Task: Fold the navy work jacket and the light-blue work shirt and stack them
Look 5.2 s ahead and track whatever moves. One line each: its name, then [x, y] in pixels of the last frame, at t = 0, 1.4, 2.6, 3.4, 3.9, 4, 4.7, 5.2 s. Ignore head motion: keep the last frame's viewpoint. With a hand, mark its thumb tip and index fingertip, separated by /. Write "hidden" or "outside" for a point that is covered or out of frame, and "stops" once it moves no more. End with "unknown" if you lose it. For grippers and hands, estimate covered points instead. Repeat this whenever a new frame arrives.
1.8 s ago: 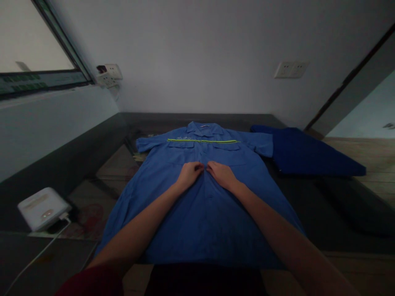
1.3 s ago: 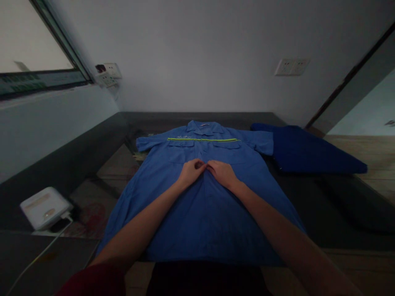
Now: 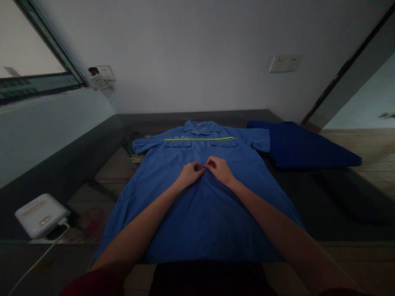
left hand: [204, 169]/[200, 173] [203, 169]/[202, 172] [188, 192]/[191, 178] [197, 202]/[204, 198] [204, 202]/[206, 199] [203, 203]/[205, 200] [205, 199]/[206, 201] [205, 198]/[207, 201]
right hand: [205, 165]/[206, 167] [207, 167]/[207, 166] [248, 202]/[247, 187] [207, 214]/[206, 207] [216, 208]/[212, 201] [214, 207]/[211, 202] [215, 201]/[210, 196] [213, 202]/[209, 195]

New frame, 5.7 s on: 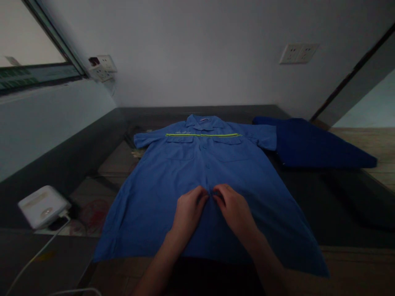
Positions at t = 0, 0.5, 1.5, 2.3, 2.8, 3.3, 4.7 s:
left hand: [205, 196]/[207, 199] [204, 197]/[207, 201] [202, 195]/[203, 188] [205, 197]/[205, 203] [207, 197]/[206, 203] [207, 197]/[205, 201] [202, 212]/[204, 213]
right hand: [218, 195]/[212, 193] [215, 196]/[209, 199] [210, 197]/[207, 197] [212, 189]/[212, 194] [212, 189]/[212, 194] [212, 190]/[213, 194] [222, 213]/[218, 215]

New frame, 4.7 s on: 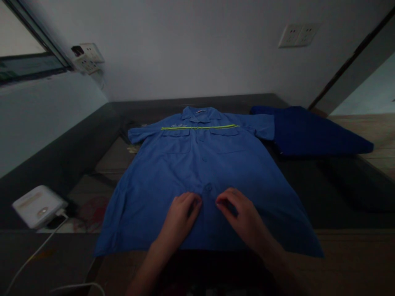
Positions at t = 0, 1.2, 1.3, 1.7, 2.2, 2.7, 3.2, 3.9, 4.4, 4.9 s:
left hand: [200, 204]/[202, 205] [210, 238]/[212, 234] [211, 238]/[211, 235] [212, 231]/[206, 236] [211, 230]/[209, 233] [213, 229]/[209, 233] [210, 227]/[209, 231] [202, 227]/[208, 230] [200, 231]/[209, 227] [208, 228]/[205, 233]
right hand: [220, 203]/[216, 206] [229, 219]/[228, 222] [229, 220]/[228, 222] [221, 228]/[218, 229] [222, 222]/[218, 224] [221, 222]/[215, 224] [220, 223]/[215, 228] [216, 225]/[214, 230] [212, 225]/[214, 229] [216, 223]/[215, 232]

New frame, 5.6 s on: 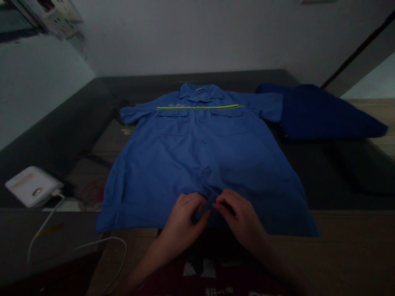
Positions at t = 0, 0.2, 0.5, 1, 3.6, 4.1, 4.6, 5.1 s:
left hand: [204, 209]/[203, 214] [205, 210]/[204, 214] [203, 211]/[203, 218] [204, 210]/[204, 214] [110, 207]/[105, 196] unknown
right hand: [215, 202]/[217, 211] [216, 202]/[217, 212] [214, 205]/[219, 214] [220, 210]/[219, 213] unknown

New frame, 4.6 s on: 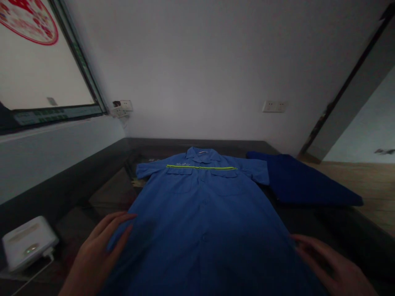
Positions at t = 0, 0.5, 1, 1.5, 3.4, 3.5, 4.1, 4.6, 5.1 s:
light-blue work shirt with yellow stripe: [201, 209] [201, 209] [201, 209] [201, 209] [211, 202] [211, 202] [202, 193] [202, 201] [201, 202]
left hand: [130, 229]/[135, 220] [198, 178]/[202, 177] [210, 215]/[223, 204] [212, 216]/[221, 202] unknown
right hand: [288, 245]/[280, 235] [223, 183]/[218, 180] [201, 169]/[202, 162] [199, 156]/[202, 155] [191, 151]/[189, 149] [191, 151]/[189, 149] [186, 154]/[186, 151] [170, 165]/[170, 161] [169, 168]/[169, 165]

